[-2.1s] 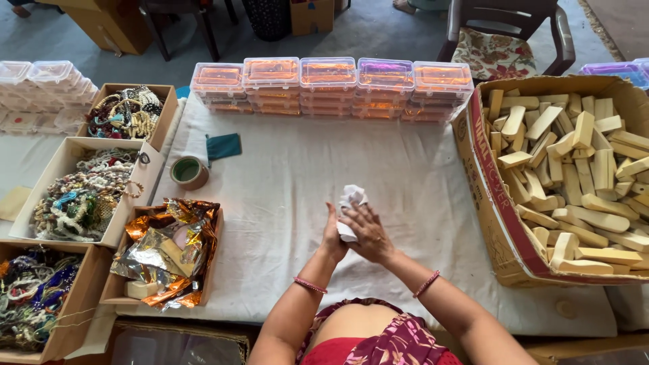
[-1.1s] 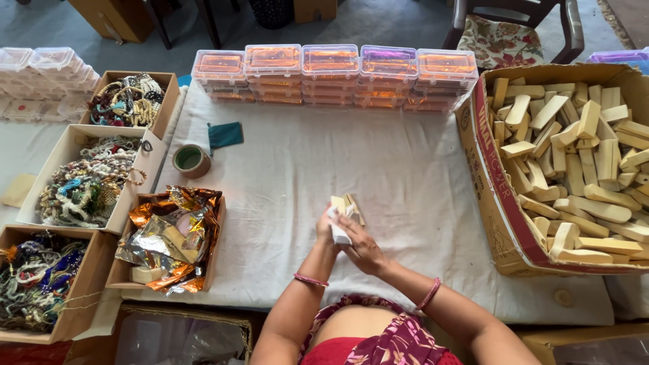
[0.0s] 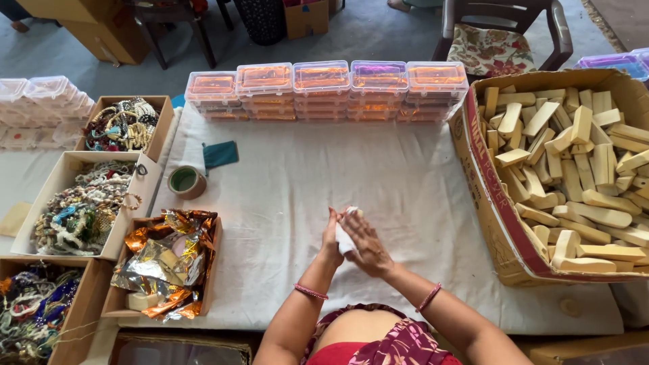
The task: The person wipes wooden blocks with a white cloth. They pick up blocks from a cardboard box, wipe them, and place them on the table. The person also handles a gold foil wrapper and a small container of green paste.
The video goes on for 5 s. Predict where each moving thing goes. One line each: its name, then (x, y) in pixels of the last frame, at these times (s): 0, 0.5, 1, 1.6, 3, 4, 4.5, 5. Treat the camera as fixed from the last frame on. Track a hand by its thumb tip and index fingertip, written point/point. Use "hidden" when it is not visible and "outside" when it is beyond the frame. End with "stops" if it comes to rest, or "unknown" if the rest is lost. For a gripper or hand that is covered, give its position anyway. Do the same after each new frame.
white cloth: (345, 234) (351, 236) (356, 233) (388, 207) (367, 222) (348, 230) (346, 237) (349, 230)
pale wooden block: (353, 214) (351, 215) (357, 224) (364, 235) (373, 206) (375, 217) stops
pale wooden block: hidden (344, 216) (346, 217) (347, 219) hidden (343, 244) (344, 228) (342, 246)
left hand: (331, 209)/(352, 206) (338, 214)/(358, 215) (353, 223)/(364, 223) (368, 223)/(369, 214) (359, 228)/(365, 221) (345, 227)/(350, 231) (337, 229)/(345, 232) (336, 225)/(346, 235)
right hand: (344, 247)/(343, 220) (346, 247)/(346, 221) (350, 240)/(353, 217) (388, 200)/(398, 189) (370, 223)/(372, 209) (346, 239)/(346, 222) (349, 247)/(339, 237) (350, 232)/(343, 221)

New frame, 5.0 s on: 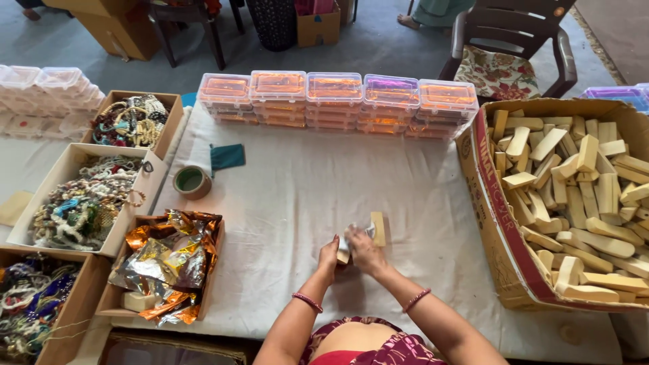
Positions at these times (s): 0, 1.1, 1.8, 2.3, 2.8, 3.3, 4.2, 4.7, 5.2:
white cloth: (350, 239) (352, 240) (363, 224) (360, 233) (358, 225) (359, 238) (373, 215) (380, 237) (359, 225)
pale wooden block: (378, 229) (347, 228) (355, 252) (356, 220) (354, 220) (352, 221) (364, 234) (368, 243) (388, 267)
pale wooden block: (343, 255) (332, 226) (332, 226) (332, 226) (332, 226) (332, 226) (332, 226) (327, 221) (350, 226)
left hand: (337, 234)/(346, 245) (344, 223)/(353, 222) (356, 227)/(365, 232) (346, 216)/(361, 218) (347, 217)/(361, 214) (338, 206)/(347, 205) (348, 209)/(369, 213) (331, 240)/(328, 219) (347, 211)/(350, 203)
right hand: (351, 241)/(345, 230) (366, 252)/(356, 233) (372, 232)/(368, 211) (366, 240)/(363, 227) (361, 242)/(356, 218) (348, 241)/(347, 248) (372, 215)/(363, 215) (380, 236)/(378, 231) (355, 235)/(357, 216)

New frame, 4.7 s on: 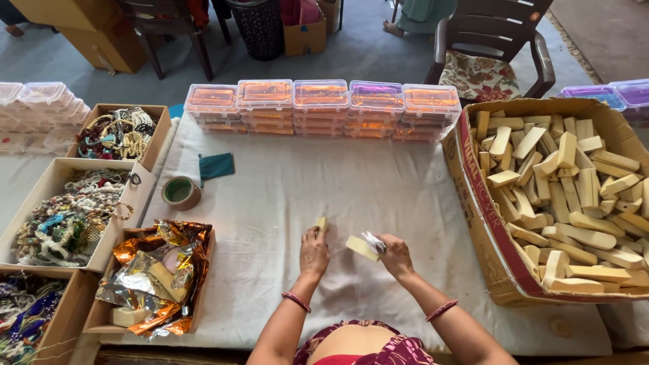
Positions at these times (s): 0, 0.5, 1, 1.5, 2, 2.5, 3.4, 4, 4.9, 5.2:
white cloth: (374, 242) (353, 230) (375, 206) (373, 204) (359, 214) (340, 230) (343, 225) (348, 216) (343, 231) (349, 233)
pale wooden block: (362, 248) (401, 266) stops
pale wooden block: (321, 227) (344, 231) (373, 236) (365, 243) (359, 249) (354, 220) hidden hidden (355, 226) (359, 232)
left hand: (326, 246)/(323, 225) (341, 217)/(344, 208) (372, 232)/(369, 210) (370, 225)/(367, 211) (358, 223)/(363, 219) (343, 220)/(352, 213) (336, 222)/(346, 217) (345, 224)/(354, 217) (341, 225)/(352, 225) (335, 225)/(355, 230)
right hand: (374, 242)/(372, 236) (349, 240)/(351, 222) (393, 209)/(375, 200) (384, 205)/(381, 196) (364, 225)/(371, 205) (342, 250)/(345, 225) (343, 245)/(346, 225) (353, 227)/(348, 217) (344, 254)/(342, 238) (353, 254)/(345, 244)

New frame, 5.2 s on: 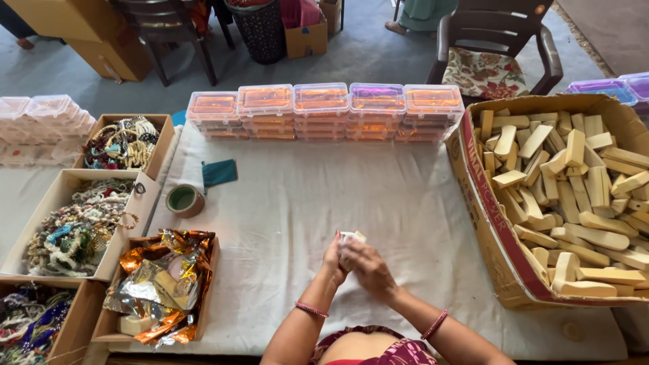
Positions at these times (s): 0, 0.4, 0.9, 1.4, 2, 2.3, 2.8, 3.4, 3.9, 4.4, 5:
white cloth: (349, 239) (350, 243) (355, 232) (372, 253) (351, 251) (350, 247) (365, 249) (352, 254) (354, 244) (363, 227) (373, 222)
pale wooden block: (359, 237) (356, 236) (349, 230) (333, 255) (339, 256) (343, 256) (348, 257) hidden hidden (365, 241) (357, 250)
left hand: (336, 231)/(356, 235) (330, 229)/(356, 234) (340, 231)/(353, 233) (331, 246)/(333, 241) (329, 242)/(349, 250) (328, 243)/(345, 249) (341, 245)/(351, 247) (347, 249)/(355, 253) (342, 241)/(356, 249) (358, 234)/(357, 227) (357, 235)/(366, 232)
right hand: (353, 260)/(345, 250) (342, 273)/(334, 257) (349, 258)/(342, 240) (382, 260)/(367, 249) (346, 278)/(343, 256) (340, 284)/(338, 254) (359, 259)/(361, 238) (349, 268)/(348, 244) (354, 256)/(348, 246) (378, 228)/(369, 226) (373, 225)/(370, 217)

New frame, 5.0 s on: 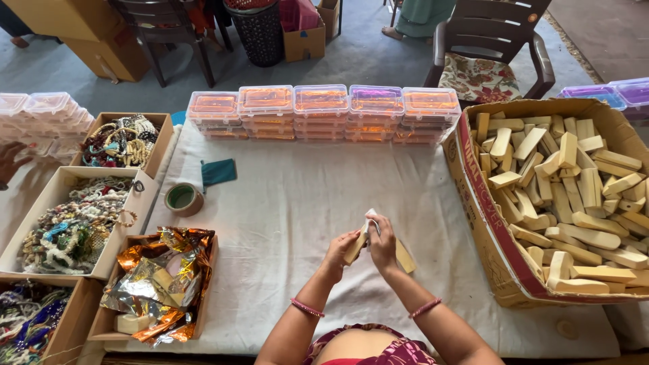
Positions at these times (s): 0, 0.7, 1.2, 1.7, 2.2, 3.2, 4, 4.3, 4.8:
white cloth: (371, 220) (360, 251) (382, 245) (363, 224) (363, 234) (353, 241) (356, 239) (373, 232) (377, 229)
pale wooden block: (405, 257) (405, 257) (387, 272) (363, 260) hidden hidden hidden (366, 246) (369, 251)
pale wooden block: (356, 247) (351, 227) (337, 236) stops
left hand: (356, 233)/(364, 231) (350, 230)/(347, 224) (364, 248)/(365, 244) (364, 238)/(368, 234) (357, 238)/(366, 233) (354, 238)/(368, 240) (369, 245)/(370, 258) (367, 240)/(370, 234) (369, 242)/(372, 237)
right hand: (372, 223)/(368, 215) (360, 248)/(355, 240) (376, 254)/(379, 241) (365, 242)/(368, 220) (359, 247)/(360, 232) (354, 245)/(359, 242) (364, 239)/(364, 236) (382, 222)/(375, 217) (384, 221)/(380, 216)

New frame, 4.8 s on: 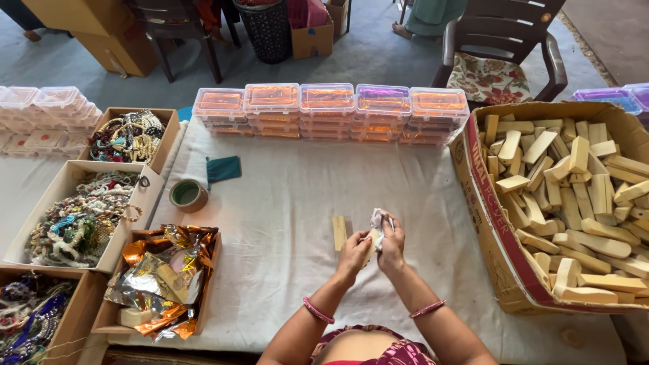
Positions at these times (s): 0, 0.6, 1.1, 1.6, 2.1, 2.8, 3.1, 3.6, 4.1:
white cloth: (378, 225) (391, 250) (370, 239) (378, 233) (362, 229) (344, 242) (363, 225) (347, 241) (341, 244)
pale wooden block: (369, 246) (382, 248) (386, 249) (390, 250) (396, 252) stops
pale wooden block: (340, 232) (331, 224) (345, 235) (363, 250) (360, 251) (357, 252) (356, 252) (365, 238) (375, 224)
left hand: (369, 237)/(373, 233) (349, 246)/(343, 230) (374, 256)/(369, 230) (358, 234)/(347, 228) (359, 229)/(365, 225) (346, 232)/(360, 224) (359, 234)/(363, 234) (359, 231)/(366, 222) (359, 221)/(371, 216)
right hand: (385, 217)/(381, 212) (393, 253)/(393, 246) (370, 229)/(371, 241) (372, 227)/(376, 237) (360, 227)/(373, 207) (341, 256)/(345, 243) (365, 233)/(365, 225) (349, 256)/(347, 250) (345, 265)/(342, 249)

